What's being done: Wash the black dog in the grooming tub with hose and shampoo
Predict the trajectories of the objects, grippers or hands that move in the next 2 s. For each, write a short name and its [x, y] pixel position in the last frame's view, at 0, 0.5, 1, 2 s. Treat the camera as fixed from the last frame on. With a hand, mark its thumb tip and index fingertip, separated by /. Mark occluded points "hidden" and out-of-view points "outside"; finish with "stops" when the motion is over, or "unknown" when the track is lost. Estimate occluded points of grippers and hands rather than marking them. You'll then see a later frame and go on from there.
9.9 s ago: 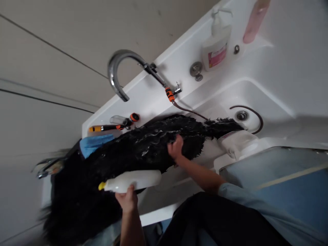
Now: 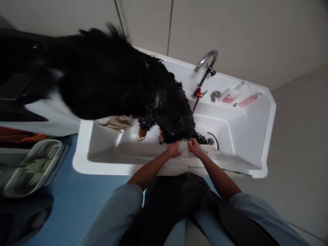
white squeeze bottle: [182, 146] [196, 155] [199, 155] [197, 152]
left hand: [182, 153]/[180, 144] [190, 162]/[192, 152] [195, 162]/[195, 152] [193, 161]/[195, 152]
right hand: [185, 143]/[186, 143] [205, 156]/[206, 157] unknown

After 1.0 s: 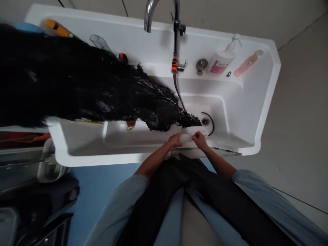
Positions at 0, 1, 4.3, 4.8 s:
white squeeze bottle: [185, 139] [183, 136] [156, 128] [156, 125]
dark brown rubber hose: [212, 120] [212, 120] [214, 116] [199, 101]
left hand: [181, 146]/[182, 136] [180, 145]/[182, 136] [160, 127]/[151, 125] unknown

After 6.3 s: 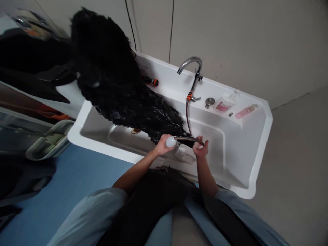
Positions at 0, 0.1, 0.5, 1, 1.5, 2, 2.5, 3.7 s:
white squeeze bottle: [171, 142] [170, 145] [166, 130] [150, 136] [136, 141] [141, 132] [137, 130] [136, 133]
dark brown rubber hose: [201, 143] [207, 145] [248, 126] [203, 122] [193, 120] [190, 113] [183, 108] [183, 107]
left hand: [173, 147]/[173, 139] [172, 149]/[173, 141] [170, 136]/[168, 123] [155, 138]/[154, 127] [138, 136]/[147, 130] [142, 131]/[148, 121] [142, 128]/[142, 120] [142, 130]/[137, 124]
right hand: [207, 135]/[197, 140] [213, 136]/[207, 144] [193, 106]/[192, 115] [164, 113]/[164, 119] [136, 119]/[142, 123] [140, 105]/[145, 110] [134, 95]/[141, 101] [121, 107]/[130, 112]

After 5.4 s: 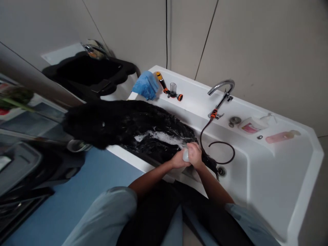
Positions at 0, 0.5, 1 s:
right hand: [188, 146]/[186, 146] [186, 147]/[185, 143] [182, 157]/[186, 150]

